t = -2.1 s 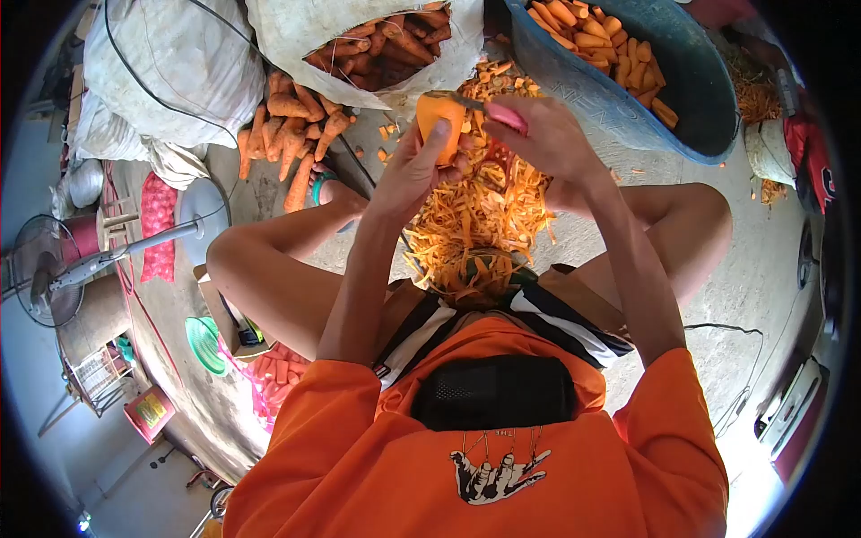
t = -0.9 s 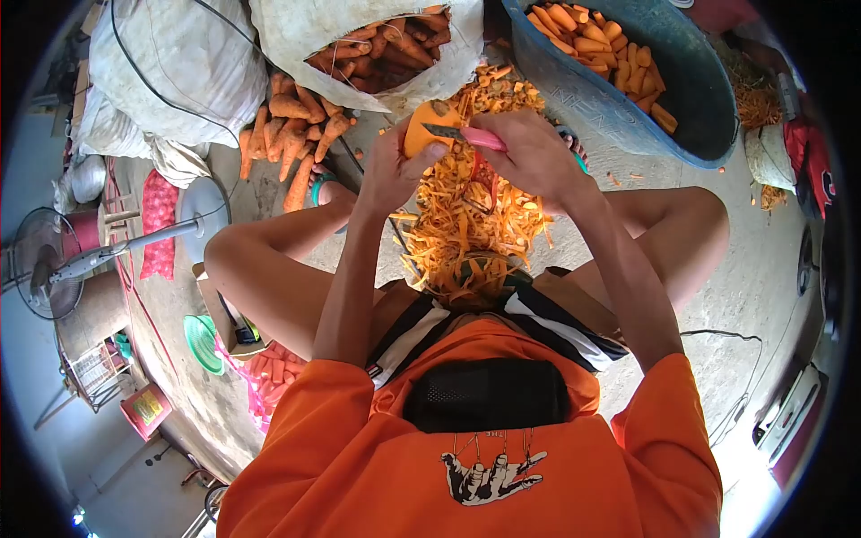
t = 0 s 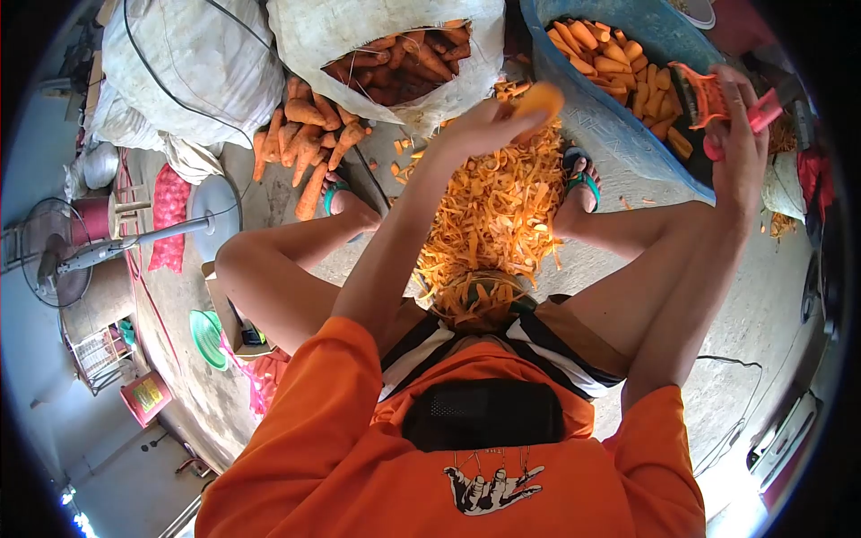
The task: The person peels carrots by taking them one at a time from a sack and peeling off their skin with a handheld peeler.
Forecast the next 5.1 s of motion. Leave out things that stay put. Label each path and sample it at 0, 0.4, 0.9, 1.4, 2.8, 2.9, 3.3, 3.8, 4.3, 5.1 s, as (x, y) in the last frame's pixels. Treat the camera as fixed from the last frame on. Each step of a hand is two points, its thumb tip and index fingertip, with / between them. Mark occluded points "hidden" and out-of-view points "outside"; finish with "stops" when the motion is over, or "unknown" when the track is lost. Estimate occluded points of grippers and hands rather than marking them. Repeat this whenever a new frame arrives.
pink-handled knife: (761, 113) (762, 116) (735, 149) (756, 117) (718, 125) (717, 123) (722, 137) (726, 137) (771, 116) (758, 117)
orange plastic peeler: (701, 97) (716, 102) (742, 133) (715, 100) (750, 115) (750, 111) (756, 123) (763, 131) (728, 98) (700, 92)
slender unpeeled carrot: hidden hidden (428, 67) (404, 80) hidden hidden hidden hidden hidden hidden
thick unpeeled carrot: hidden hidden hidden hidden hidden hidden hidden (435, 65) (431, 69) (352, 176)
left hand: (546, 118)/(522, 136) (455, 79)/(456, 84) (452, 73)/(427, 83) (389, 86)/(408, 98) (442, 65)/(438, 72) (443, 65)/(438, 72) (448, 60)/(442, 67) (438, 50)/(441, 61) (439, 76)/(446, 74) (364, 157)/(367, 170)
right hand: (723, 78)/(715, 68) (734, 86)/(730, 74) (746, 133)/(749, 103) (655, 80)/(652, 74) (752, 89)/(730, 73) (746, 84)/(727, 70) (740, 84)/(741, 91) (759, 107)/(739, 87) (742, 80)/(737, 66) (726, 80)/(717, 71)

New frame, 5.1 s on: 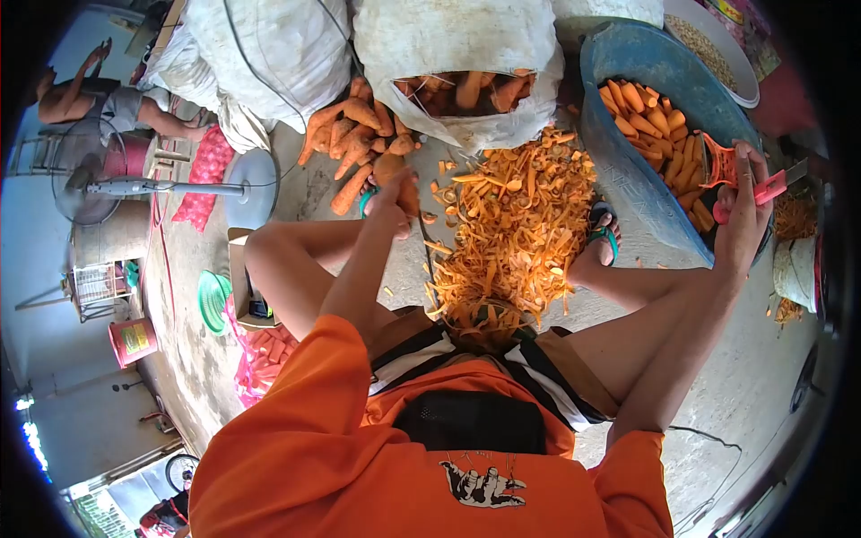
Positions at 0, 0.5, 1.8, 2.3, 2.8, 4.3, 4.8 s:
pink-handled knife: (767, 190) (759, 179) (654, 147) (512, 198) (542, 187) (502, 191) (564, 193)
orange plastic peeler: (718, 163) (713, 171) (622, 170) hidden hidden (506, 230) (554, 228)
thick unpeeled carrot: (397, 182) (390, 123) hidden hidden hidden hidden hidden
large tapered carrot: hidden hidden (451, 115) (481, 185) (478, 214) (469, 187) (488, 197)
left hand: (412, 166)/(411, 179) (403, 115)/(401, 115) (465, 108)/(468, 110) (495, 216)/(484, 201) (469, 247)/(467, 230) (494, 205)/(487, 203) (508, 231)/(502, 214)
right hand: (743, 154)/(737, 145) (732, 148)/(729, 139) (639, 148)/(643, 140) (532, 210)/(529, 194) (547, 201)/(555, 202) (515, 212)/(519, 196) (552, 202)/(570, 215)

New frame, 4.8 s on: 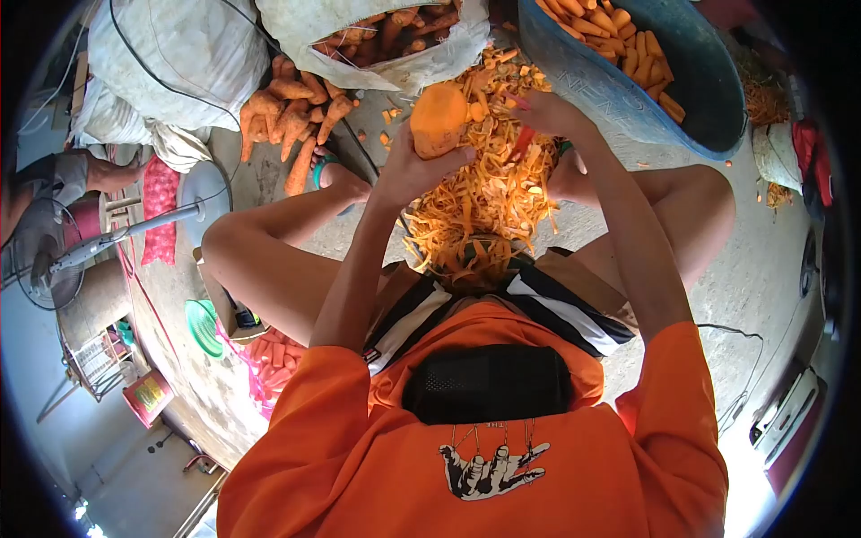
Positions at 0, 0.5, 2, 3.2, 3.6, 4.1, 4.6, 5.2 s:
pink-handled knife: (522, 104) (535, 59) (492, 129) (542, 77) (496, 121) (496, 131) (497, 133) (540, 75)
orange plastic peeler: (521, 143) (518, 83) (451, 139) (497, 85) (446, 131) (452, 142) (451, 141) (490, 89)
large tapered carrot: (439, 121) (404, 120) (432, 152) (441, 153) (425, 131) (427, 141) (428, 147) (434, 152)
left hand: (471, 152)/(459, 136) (357, 88)/(414, 82) (419, 100)/(453, 107) (425, 105)/(462, 116) (401, 94)/(442, 90) (408, 93)/(457, 103) (413, 91)/(458, 107) (408, 100)/(457, 107)
right hand: (511, 116)/(535, 125) (499, 77)/(513, 69) (451, 129)/(452, 103) (479, 88)/(481, 71) (443, 139)/(450, 111) (440, 161)/(444, 129) (444, 142)/(446, 122) (477, 84)/(486, 72)

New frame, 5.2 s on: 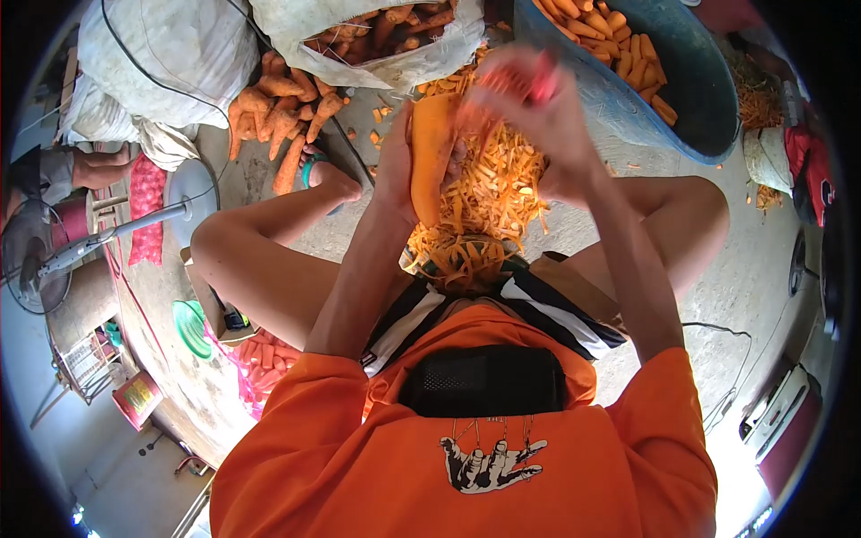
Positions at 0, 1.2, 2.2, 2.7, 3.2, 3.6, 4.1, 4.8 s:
pink-handled knife: (543, 81) (558, 58) (571, 41) (545, 63) (543, 70) (544, 78) (494, 105) (512, 106)
orange plastic peeler: (492, 93) (518, 67) (530, 55) (507, 63) (508, 74) (482, 97) (450, 128) (465, 122)
large tapered carrot: (430, 155) (448, 167) (439, 166) (429, 160) (432, 157) (435, 161) (413, 135) (427, 157)
left hand: (405, 101)/(455, 110) (425, 103)/(458, 116) (416, 94)/(456, 110) (412, 106)/(450, 115) (417, 103)/(452, 113) (420, 108)/(453, 116) (385, 89)/(426, 88) (408, 97)/(451, 110)
right hand: (480, 87)/(488, 75) (501, 62)/(514, 53) (509, 48)/(517, 45) (476, 77)/(490, 66) (476, 71)/(482, 58) (486, 63)/(494, 55) (432, 141)/(434, 119) (445, 123)/(456, 107)

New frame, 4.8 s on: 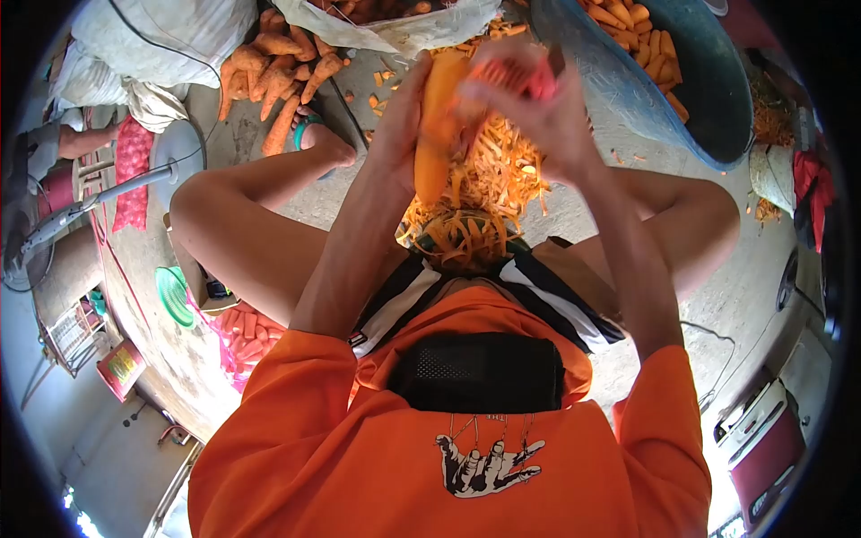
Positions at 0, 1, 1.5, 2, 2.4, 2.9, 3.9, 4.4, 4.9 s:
pink-handled knife: (545, 78) (609, 24) (533, 83) (513, 110) (533, 93) (573, 48) (608, 27) (527, 100) (557, 68)
orange plastic peeler: (490, 89) (560, 29) (475, 107) (465, 123) (476, 120) (520, 50) (568, 26) (484, 112) (507, 73)
large tapered carrot: (439, 124) (452, 128) (435, 113) (443, 114) (434, 113) (450, 124) (454, 144) (445, 117) (449, 116)
left hand: (424, 56)/(470, 75) (430, 47)/(472, 75) (406, 54)/(459, 64) (420, 55)/(468, 69) (408, 43)/(463, 62) (420, 50)/(470, 67) (433, 70)/(473, 94) (422, 75)/(474, 86) (434, 64)/(474, 79)
right hand: (466, 87)/(480, 71) (541, 9)/(555, 15) (451, 131)/(458, 93) (451, 141)/(453, 109) (449, 146)/(454, 112) (507, 37)/(516, 25) (546, 4)/(560, 7) (470, 129)/(474, 107) (490, 73)/(501, 59)

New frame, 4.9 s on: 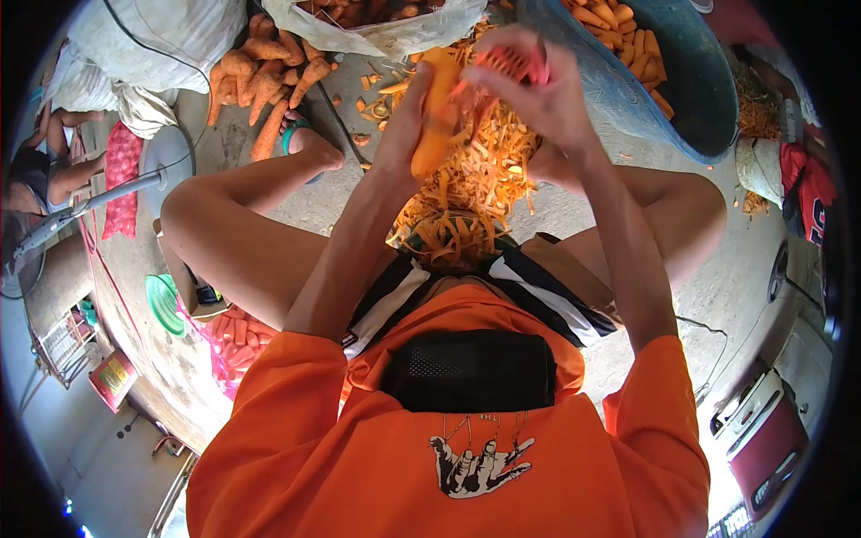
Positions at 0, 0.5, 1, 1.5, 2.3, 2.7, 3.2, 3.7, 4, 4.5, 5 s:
pink-handled knife: (541, 65) (573, 34) (606, 28) (518, 95) (536, 75) (549, 56) (534, 45) (580, 33) (601, 33) (587, 33) (429, 123)
orange plastic peeler: (492, 71) (536, 33) (559, 30) (473, 101) (489, 77) (504, 54) (493, 53) (532, 32) (544, 46) (553, 38) hidden
large tapered carrot: (436, 114) (442, 121) (464, 128) (436, 125) (431, 128) (429, 129) (428, 128) (433, 131) (456, 132) (459, 119) (372, 95)
left hand: (421, 64)/(460, 78) (433, 73)/(469, 97) (445, 74)/(482, 95) (421, 62)/(470, 85) (409, 60)/(459, 79) (410, 69)/(453, 90) (416, 63)/(454, 83) (416, 70)/(462, 85) (497, 133)/(489, 102) (506, 156)/(495, 138) (321, 72)/(371, 69)
right hand: (476, 71)/(487, 58) (512, 30)/(527, 24) (537, 10)/(548, 14) (462, 103)/(465, 81) (472, 72)/(474, 56) (481, 55)/(486, 31) (465, 68)/(470, 52) (501, 37)/(512, 26) (519, 31)/(535, 29) (526, 40)/(535, 36) (450, 130)/(438, 100)

